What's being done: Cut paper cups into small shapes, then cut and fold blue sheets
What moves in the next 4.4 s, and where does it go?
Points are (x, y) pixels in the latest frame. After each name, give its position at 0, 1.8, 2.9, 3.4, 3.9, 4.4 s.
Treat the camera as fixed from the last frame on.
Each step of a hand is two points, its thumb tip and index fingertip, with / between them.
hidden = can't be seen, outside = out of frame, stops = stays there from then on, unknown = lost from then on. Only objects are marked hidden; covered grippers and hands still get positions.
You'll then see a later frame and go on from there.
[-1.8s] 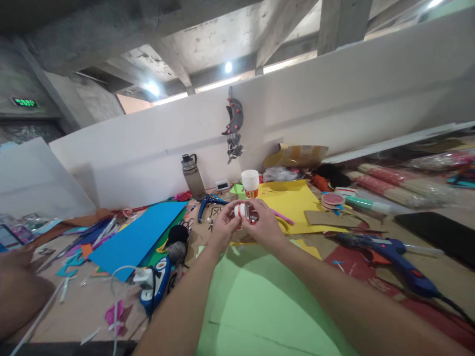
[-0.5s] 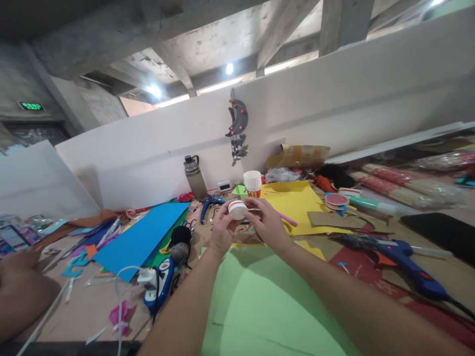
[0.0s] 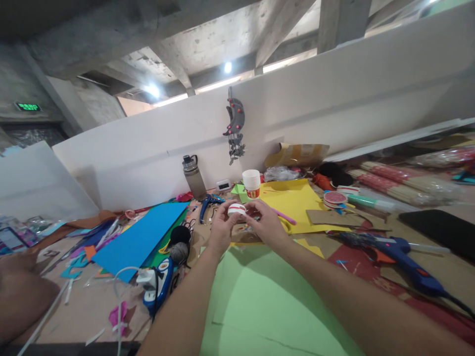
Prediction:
white and red paper cup base: (237, 211) (219, 209) (244, 211) (233, 206) (208, 201) (209, 200)
scissors with red and yellow handles: hidden (256, 219) (257, 207) (258, 206) (241, 231) (241, 233)
left hand: (239, 212)/(236, 201) (216, 207)/(219, 201) (238, 207)/(239, 204) (227, 203)/(231, 201) (205, 200)/(202, 197) (208, 200)/(203, 196)
right hand: (240, 213)/(242, 211) (260, 225)/(263, 213) (247, 211)/(250, 202) (248, 200)/(252, 201) (232, 227)/(237, 235) (230, 230)/(235, 238)

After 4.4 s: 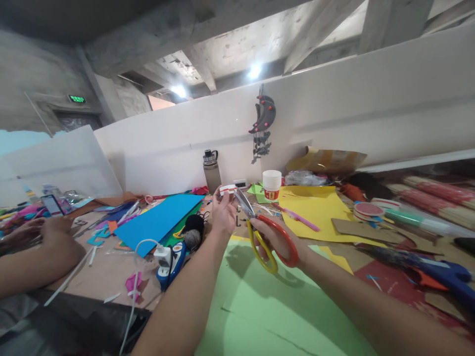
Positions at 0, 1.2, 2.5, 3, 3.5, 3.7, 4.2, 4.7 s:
white and red paper cup base: (228, 190) (228, 190) (228, 190) (229, 190) (230, 190) (230, 190) (227, 189) (246, 195)
scissors with red and yellow handles: (260, 223) (260, 224) (258, 225) (258, 226) (259, 225) (259, 225) (259, 226) (277, 209)
left hand: (228, 189)/(222, 186) (229, 190)/(223, 186) (230, 191)/(220, 183) (231, 190)/(221, 183) (233, 190)/(225, 187) (232, 190)/(225, 188) (222, 188)/(222, 187) (253, 200)/(242, 187)
right hand: (249, 219)/(253, 228) (248, 219)/(253, 231) (244, 223)/(251, 230) (246, 225)/(248, 228) (246, 226)/(248, 226) (247, 223)/(249, 227) (245, 228)/(247, 224) (260, 204)/(265, 207)

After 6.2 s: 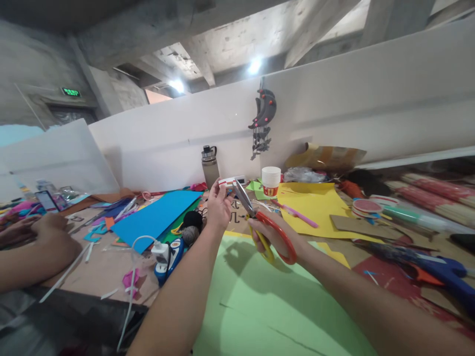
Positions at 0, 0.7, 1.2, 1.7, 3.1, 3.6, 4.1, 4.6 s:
white and red paper cup base: (226, 183) (227, 183) (227, 183) (224, 183) (229, 187) (230, 189) (229, 189) (246, 195)
scissors with red and yellow handles: (260, 219) (260, 218) (261, 218) (257, 220) (259, 222) (261, 222) (261, 221) (276, 200)
left hand: (224, 182)/(222, 178) (225, 184)/(221, 178) (226, 185)/(221, 178) (223, 184)/(219, 178) (229, 186)/(225, 182) (229, 189)/(227, 184) (228, 189)/(228, 185) (239, 192)/(241, 187)
right hand: (245, 221)/(255, 226) (245, 217)/(255, 225) (246, 218)/(256, 226) (240, 222)/(252, 225) (246, 224)/(249, 224) (249, 225)/(252, 225) (249, 225)/(249, 223) (260, 204)/(265, 191)

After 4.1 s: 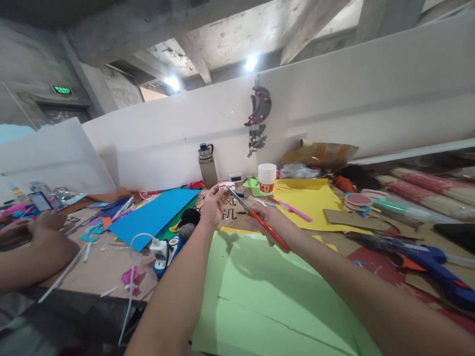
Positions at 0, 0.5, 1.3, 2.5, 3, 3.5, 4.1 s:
white and red paper cup base: (226, 186) (243, 192) (253, 196) (258, 190) (231, 181) (224, 180) (227, 179)
scissors with red and yellow handles: (257, 217) (271, 196) (275, 197) (272, 201) (264, 203) (262, 213) (261, 213)
left hand: (224, 186)/(224, 182) (235, 189)/(238, 184) (256, 203)/(253, 185) (261, 199)/(259, 183) (234, 185)/(231, 176) (231, 187)/(219, 171) (231, 187)/(223, 169)
right hand: (246, 221)/(245, 219) (256, 200)/(261, 187) (257, 194)/(268, 188) (265, 185)/(260, 190) (252, 198)/(254, 203) (246, 211)/(250, 219) (247, 210)/(250, 219)

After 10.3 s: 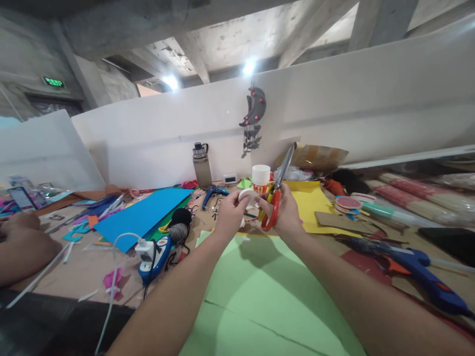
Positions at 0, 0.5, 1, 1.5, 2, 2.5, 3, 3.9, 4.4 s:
white and red paper cup base: (246, 197) (244, 198) (238, 196) (213, 187) (215, 186) stops
scissors with red and yellow handles: (276, 194) (273, 194) (264, 196) (249, 209) stops
left hand: (249, 196)/(252, 195) (248, 195)/(246, 193) (240, 192)/(236, 189) (215, 184)/(211, 182) (217, 184)/(213, 184) (218, 185)/(214, 185) (218, 185)/(215, 182) stops
right hand: (254, 196)/(268, 187) (252, 196)/(263, 188) (249, 196)/(256, 187) (252, 211)/(247, 202) (252, 212)/(247, 203) (256, 213)/(249, 201) (253, 211)/(248, 200) (258, 212)/(251, 203) (256, 213)/(251, 203)

